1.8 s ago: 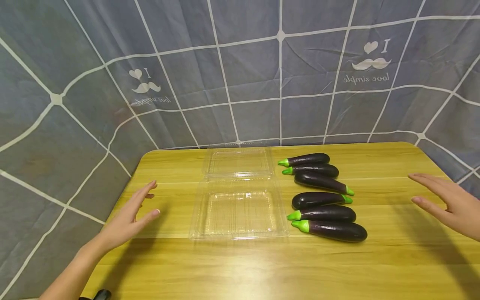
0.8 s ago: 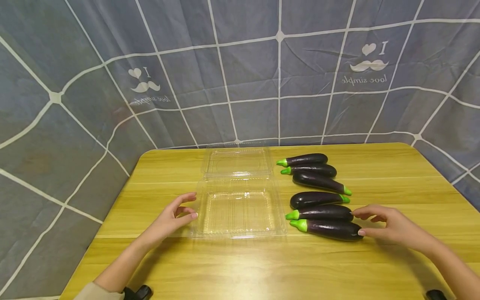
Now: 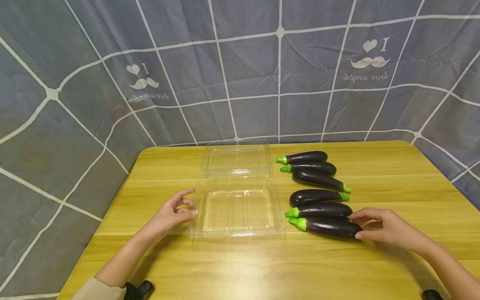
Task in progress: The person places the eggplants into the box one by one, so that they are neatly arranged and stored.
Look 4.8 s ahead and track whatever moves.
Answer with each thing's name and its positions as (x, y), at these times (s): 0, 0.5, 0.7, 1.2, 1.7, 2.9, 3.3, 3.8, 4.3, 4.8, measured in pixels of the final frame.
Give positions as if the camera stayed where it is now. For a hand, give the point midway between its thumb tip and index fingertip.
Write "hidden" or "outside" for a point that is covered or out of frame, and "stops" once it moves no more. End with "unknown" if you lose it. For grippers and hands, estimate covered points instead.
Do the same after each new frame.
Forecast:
dark purple eggplant with green stem: (327, 227) (327, 228) (327, 228) (326, 228) (327, 224) (323, 210) (311, 202) (289, 194) (269, 189) (248, 187)
right hand: (351, 228) (350, 231) (351, 230) (350, 230) (351, 227) (348, 210) (334, 204) (311, 194) (290, 188) (267, 186)

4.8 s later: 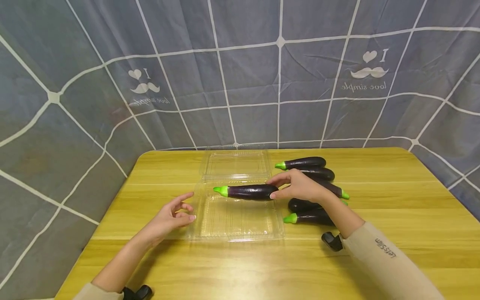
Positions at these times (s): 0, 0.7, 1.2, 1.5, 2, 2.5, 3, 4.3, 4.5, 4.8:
dark purple eggplant with green stem: (247, 192) (237, 194) (237, 195) (237, 197) (236, 199) stops
right hand: (266, 191) (252, 192) (249, 194) (249, 195) (249, 199) (248, 204) (247, 200) (294, 194) (303, 196) (318, 200)

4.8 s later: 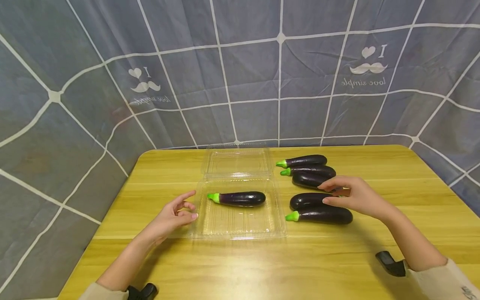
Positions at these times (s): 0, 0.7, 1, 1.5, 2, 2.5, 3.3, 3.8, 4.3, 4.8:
dark purple eggplant with green stem: (320, 215) (320, 215) (320, 215) (320, 213) (318, 212) (319, 212) (318, 212) (317, 207) (319, 204) (320, 201)
right hand: (320, 196) (340, 207) (341, 211) (341, 213) (339, 214) (337, 213) (337, 213) (338, 210) (340, 208) (342, 204)

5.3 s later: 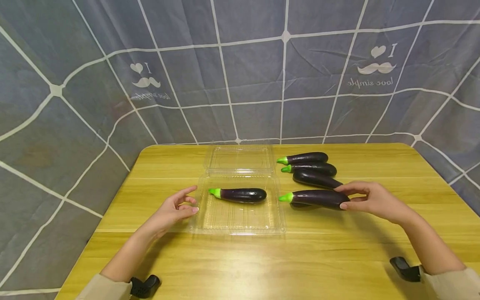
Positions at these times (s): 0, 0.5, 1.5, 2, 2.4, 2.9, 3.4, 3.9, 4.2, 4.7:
dark purple eggplant with green stem: (316, 197) (301, 196) (272, 197) (255, 198) (245, 201) (237, 207) stops
right hand: (336, 198) (322, 197) (293, 196) (275, 197) (263, 198) (252, 205) stops

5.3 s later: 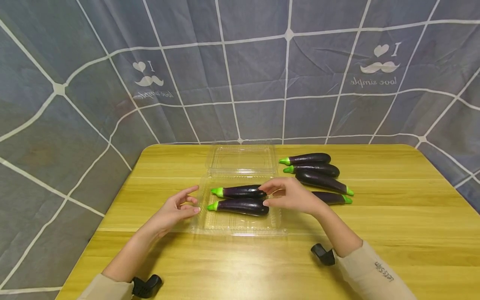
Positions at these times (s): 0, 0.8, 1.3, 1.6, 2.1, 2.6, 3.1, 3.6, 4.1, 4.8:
right hand: (260, 197) (306, 189) (321, 190) (324, 191) (322, 192) (322, 195) (321, 198) (320, 202) stops

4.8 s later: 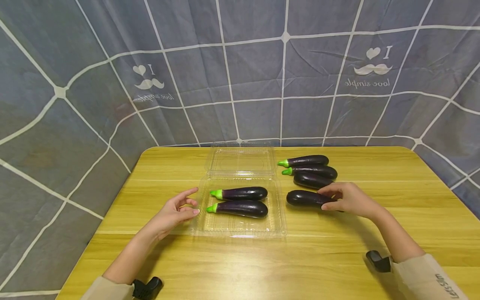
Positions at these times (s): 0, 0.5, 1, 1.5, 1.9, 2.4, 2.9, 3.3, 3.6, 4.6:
dark purple eggplant with green stem: (317, 200) (316, 199) (314, 195) (304, 194) (294, 195) (278, 198) (260, 203) (246, 208) (241, 214) (235, 221)
right hand: (318, 201) (317, 201) (314, 198) (303, 196) (293, 196) (277, 199) (259, 204) (246, 210) (239, 216) (231, 224)

